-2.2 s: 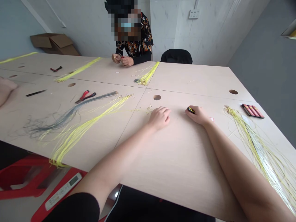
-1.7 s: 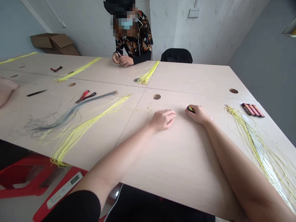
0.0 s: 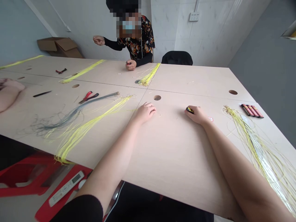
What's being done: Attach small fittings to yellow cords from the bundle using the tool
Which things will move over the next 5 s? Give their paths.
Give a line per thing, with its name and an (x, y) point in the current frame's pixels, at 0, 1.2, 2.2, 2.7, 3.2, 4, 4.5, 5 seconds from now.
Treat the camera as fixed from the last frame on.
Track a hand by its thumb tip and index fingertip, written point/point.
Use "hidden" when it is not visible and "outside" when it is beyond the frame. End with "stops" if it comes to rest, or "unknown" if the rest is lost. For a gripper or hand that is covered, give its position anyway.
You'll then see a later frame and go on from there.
left hand: (154, 111)/(156, 113) (153, 106)/(154, 106) (151, 109)/(150, 109) (151, 109)/(152, 110) (152, 109)/(152, 109) stops

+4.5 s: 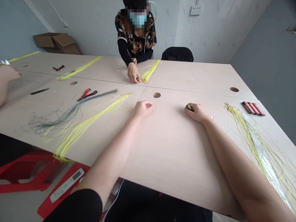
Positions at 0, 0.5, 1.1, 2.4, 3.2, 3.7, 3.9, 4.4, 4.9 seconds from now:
black and yellow hand tool: (190, 108) (190, 107) (190, 108) (190, 108) (190, 107) (190, 107) (190, 108) (189, 106) (181, 113)
single thin yellow cord: (153, 107) (153, 106) (153, 107) (153, 108) (155, 106) (168, 110) (170, 112) stops
left hand: (153, 106)/(153, 107) (151, 106)/(153, 105) (150, 108)/(152, 108) (152, 108)/(153, 108) (154, 107)/(155, 107) (167, 109)/(167, 111) (170, 111)/(169, 114) stops
right hand: (185, 110)/(188, 112) (185, 109)/(188, 112) (185, 109)/(188, 112) (185, 110)/(188, 112) (185, 109)/(188, 112) (185, 109)/(189, 112) (186, 109)/(189, 112) (182, 108)/(182, 110) (175, 116)/(174, 117)

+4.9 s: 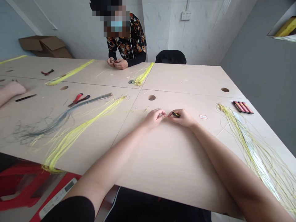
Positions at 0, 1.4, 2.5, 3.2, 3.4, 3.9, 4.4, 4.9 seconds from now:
left hand: (165, 115)/(165, 117) (164, 112)/(163, 116) (166, 116)/(167, 116) (166, 118)/(168, 116) (168, 121)/(168, 115) stops

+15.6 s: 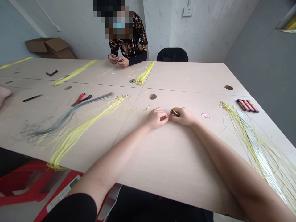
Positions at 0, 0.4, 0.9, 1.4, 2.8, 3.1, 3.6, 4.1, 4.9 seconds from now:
black and yellow hand tool: (176, 113) (176, 113) (175, 113) (177, 112) (176, 113) (170, 118) (172, 116) (170, 119) (169, 117)
single thin yellow cord: (169, 117) (169, 117) (169, 117) (169, 115) (161, 107) (165, 112) stops
left hand: (166, 118)/(166, 121) (166, 118)/(166, 121) (166, 118)/(166, 121) (166, 116)/(165, 119) (159, 108)/(159, 112) (164, 111)/(163, 115) stops
right hand: (172, 117)/(172, 118) (172, 117)/(172, 118) (172, 117)/(171, 117) (173, 115)/(171, 116) (175, 104)/(174, 114) (171, 109)/(171, 118) (171, 109)/(172, 117) (167, 113)/(170, 120) (166, 113)/(169, 119)

